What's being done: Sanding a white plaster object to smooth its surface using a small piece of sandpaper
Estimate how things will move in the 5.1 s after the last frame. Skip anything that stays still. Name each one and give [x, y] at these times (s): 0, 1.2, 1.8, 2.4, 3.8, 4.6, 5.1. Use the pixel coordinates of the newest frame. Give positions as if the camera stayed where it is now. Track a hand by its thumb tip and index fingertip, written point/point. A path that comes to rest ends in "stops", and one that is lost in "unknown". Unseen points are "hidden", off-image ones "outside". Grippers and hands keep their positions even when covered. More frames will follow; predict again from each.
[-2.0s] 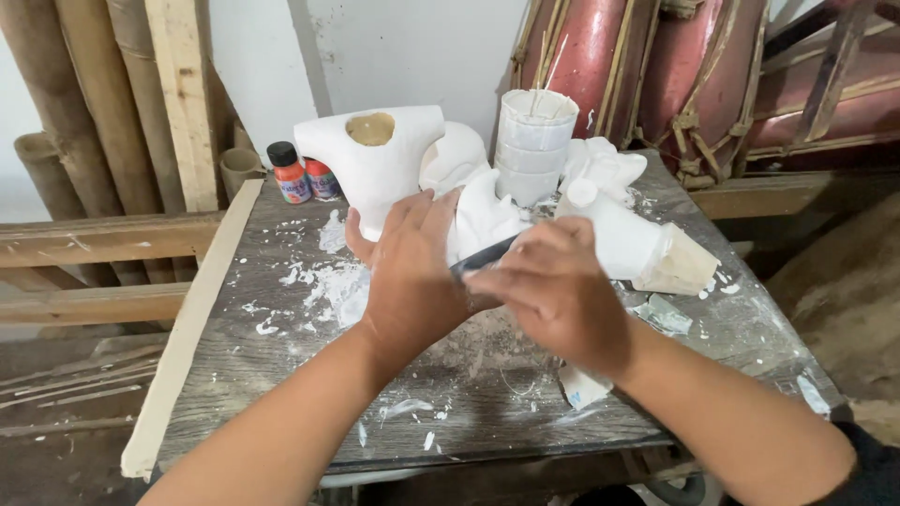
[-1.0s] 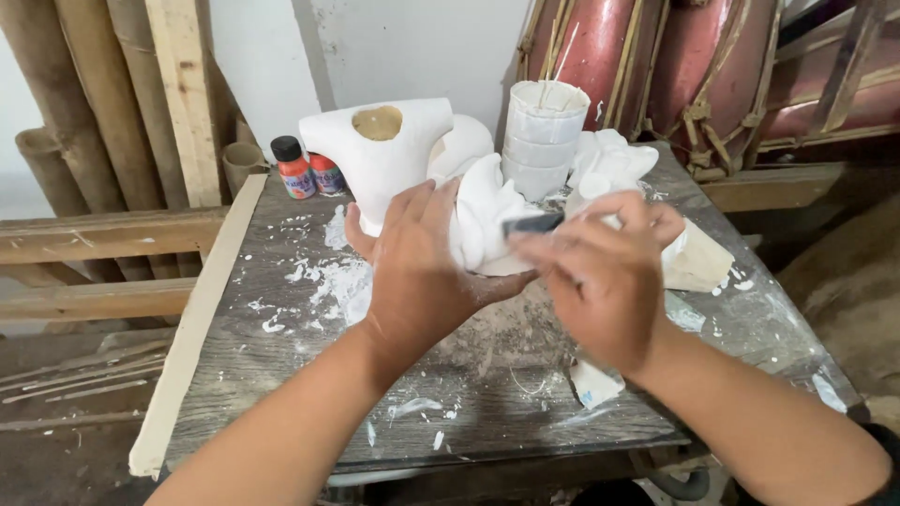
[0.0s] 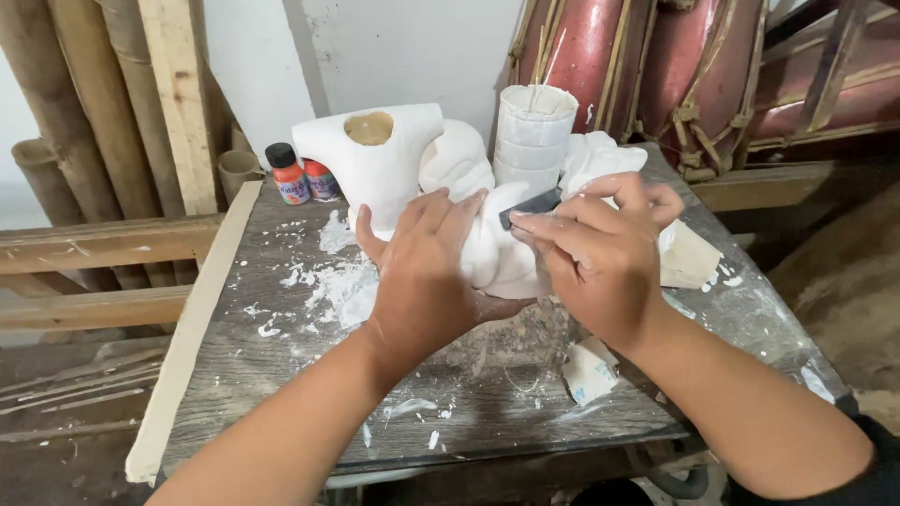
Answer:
white carved plaster piece: [495, 245] [500, 222] [486, 214] [472, 210] [471, 211] [484, 228] [500, 202]
small dark gray sandpaper: [530, 208] [497, 247] [502, 256] [509, 245] [578, 157] [538, 220] [535, 202]
left hand: [532, 298]/[484, 196] [501, 273]/[485, 199] [507, 262]/[461, 174] [498, 257]/[437, 166] [520, 267]/[432, 153] [535, 277]/[454, 169] [503, 247]/[472, 163]
right hand: [527, 215]/[514, 223] [493, 277]/[477, 270] [499, 276]/[486, 272] [504, 282]/[492, 285] [580, 168]/[569, 177] [537, 203]/[518, 186] [548, 189]/[513, 188]

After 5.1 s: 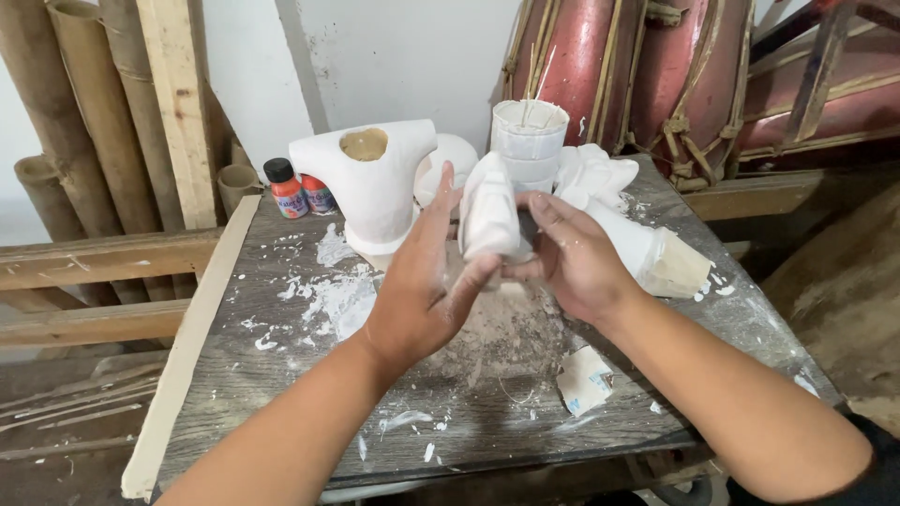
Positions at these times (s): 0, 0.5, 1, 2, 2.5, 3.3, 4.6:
white carved plaster piece: [491, 215] [481, 228] [487, 231] [471, 223] [456, 210] [420, 200] [495, 238]
small dark gray sandpaper: [526, 214] [541, 210] [559, 196] [536, 208] [551, 196] [537, 202] [556, 197]
left hand: [493, 259]/[462, 177] [514, 278]/[465, 187] [515, 295]/[464, 201] [522, 274]/[472, 197] [492, 260]/[427, 193] [474, 233]/[381, 183] [519, 298]/[472, 218]
right hand: [538, 201]/[504, 200] [553, 198]/[523, 177] [574, 176]/[552, 150] [518, 232]/[516, 232] [535, 212]/[533, 214] [530, 221]/[516, 204] [575, 180]/[547, 162]

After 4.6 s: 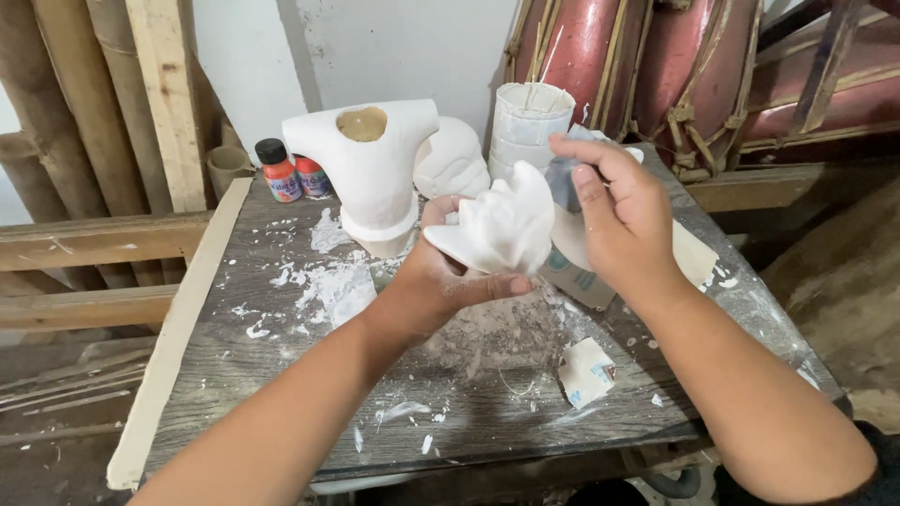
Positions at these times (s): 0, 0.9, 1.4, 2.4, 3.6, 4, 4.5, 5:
white carved plaster piece: [499, 225] [472, 216] [478, 226] [490, 241] [467, 211] [473, 216] [469, 212] [481, 214]
small dark gray sandpaper: [564, 183] [481, 238] [491, 227] [534, 177] [491, 238] [533, 182] stops
left hand: [524, 287]/[475, 204] [504, 288]/[488, 214] [516, 291]/[510, 219] [519, 290]/[507, 217] [501, 281]/[482, 196] [508, 269]/[491, 194] [506, 264]/[489, 195] [475, 258]/[484, 166]
right hand: [585, 165]/[556, 145] [505, 268]/[475, 260] [498, 273]/[486, 247] [534, 208]/[520, 203] [497, 270]/[476, 266] [546, 210]/[519, 210] [560, 204]/[526, 199] [568, 197]/[539, 187]

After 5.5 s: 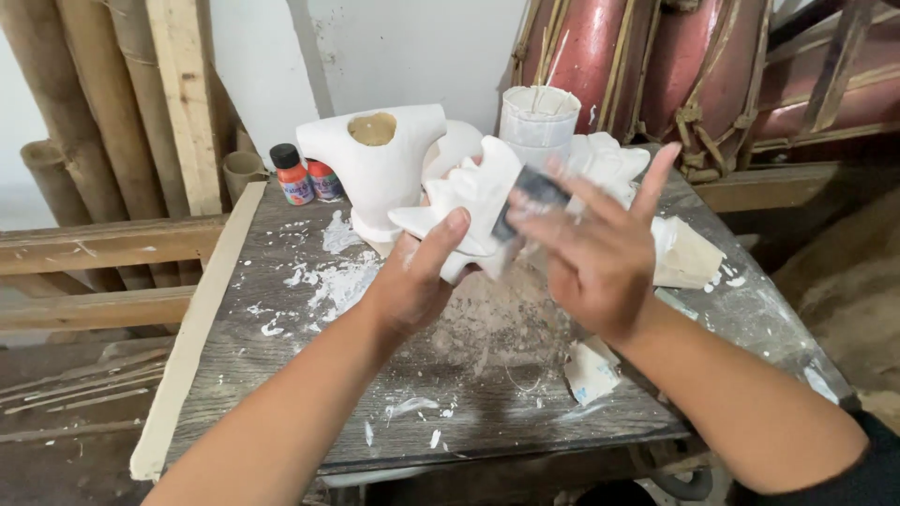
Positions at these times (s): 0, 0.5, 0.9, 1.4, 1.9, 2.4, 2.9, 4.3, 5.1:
white carved plaster piece: [468, 208] [469, 206] [474, 204] [471, 204] [475, 213] [471, 212] [471, 208] [484, 255] [475, 212]
small dark gray sandpaper: [529, 200] [533, 195] [504, 237] [509, 232] [538, 199] [529, 208] [522, 220] [575, 163] [552, 171]
left hand: [467, 216]/[483, 168] [478, 223]/[498, 178] [481, 233]/[501, 184] [490, 235]/[506, 226] [479, 231]/[492, 173] [478, 230]/[494, 174] [487, 241]/[493, 173] [440, 235]/[521, 198] [461, 228]/[487, 195]
right hand: [536, 220]/[515, 223] [543, 214]/[517, 223] [503, 276]/[491, 270] [506, 271]/[493, 270] [549, 229]/[519, 234] [536, 223]/[515, 232] [523, 259]/[505, 260] [603, 177]/[588, 173] [579, 189]/[559, 182]

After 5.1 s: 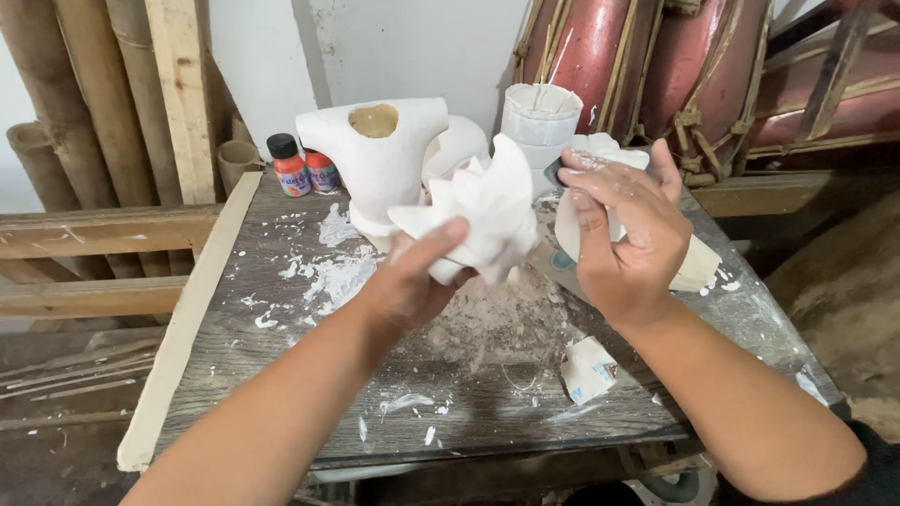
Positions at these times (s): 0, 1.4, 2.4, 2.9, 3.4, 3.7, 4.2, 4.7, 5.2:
white carved plaster piece: [478, 211] [487, 225] [470, 236] [488, 237] [497, 239] [496, 244] [474, 238] [467, 235] [462, 235]
small dark gray sandpaper: [557, 171] [569, 164] [525, 212] [549, 187] [561, 179] [550, 189] [540, 208] [513, 244] [510, 238]
left hand: [464, 226]/[490, 194] [483, 256]/[489, 179] [497, 259]/[515, 235] [495, 262]/[506, 233] [500, 266]/[517, 214] [496, 272]/[510, 238] [496, 271]/[506, 241] [504, 273]/[501, 266] [493, 271]/[502, 263]
right hand: [583, 190]/[564, 182] [593, 180]/[576, 169] [520, 247]/[507, 245] [542, 218]/[536, 217] [565, 200]/[553, 197] [585, 204]/[549, 206] [546, 240]/[523, 237] [518, 277]/[490, 285] [506, 273]/[487, 274]

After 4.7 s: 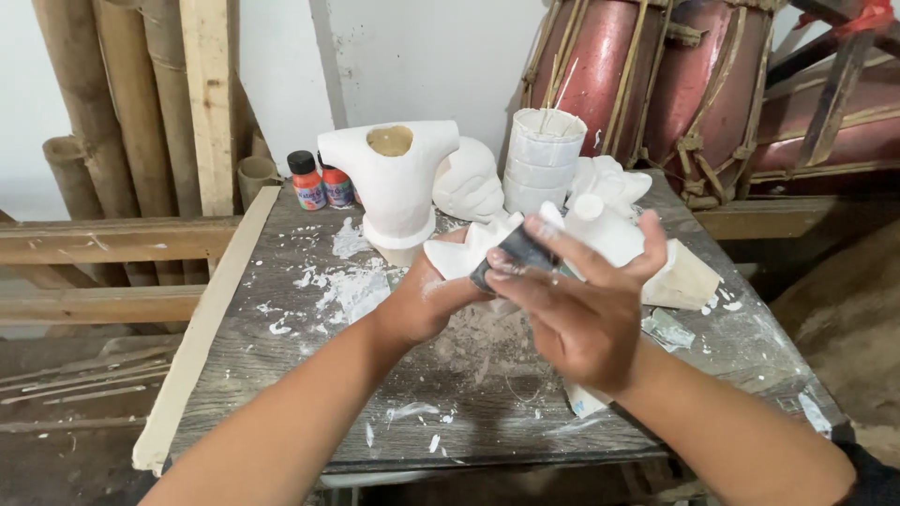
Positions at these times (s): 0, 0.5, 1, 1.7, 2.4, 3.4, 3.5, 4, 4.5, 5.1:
white carved plaster piece: [472, 246] [467, 246] [484, 255] [495, 259] [502, 249] [501, 262] [501, 261] [493, 251] [499, 251] [500, 245]
small dark gray sandpaper: [515, 254] [512, 250] [543, 214] [549, 203] [559, 194] [545, 207] [551, 203] [542, 244] [538, 236] [565, 196]
left hand: [507, 282]/[504, 276] [496, 281]/[505, 273] [502, 279]/[511, 255] [508, 285]/[515, 239] [511, 287]/[498, 198] [562, 335]/[527, 178] [535, 325]/[501, 184] [544, 312]/[485, 206] [543, 304]/[480, 212] [526, 278]/[486, 239]
right hand: [519, 286]/[493, 292] [508, 282]/[490, 282] [540, 244]/[524, 245] [575, 239]/[534, 217] [553, 196]/[544, 196] [541, 207]/[534, 205] [547, 201]/[545, 200] [541, 236]/[531, 243] [523, 233]/[506, 237] [554, 195]/[548, 226]

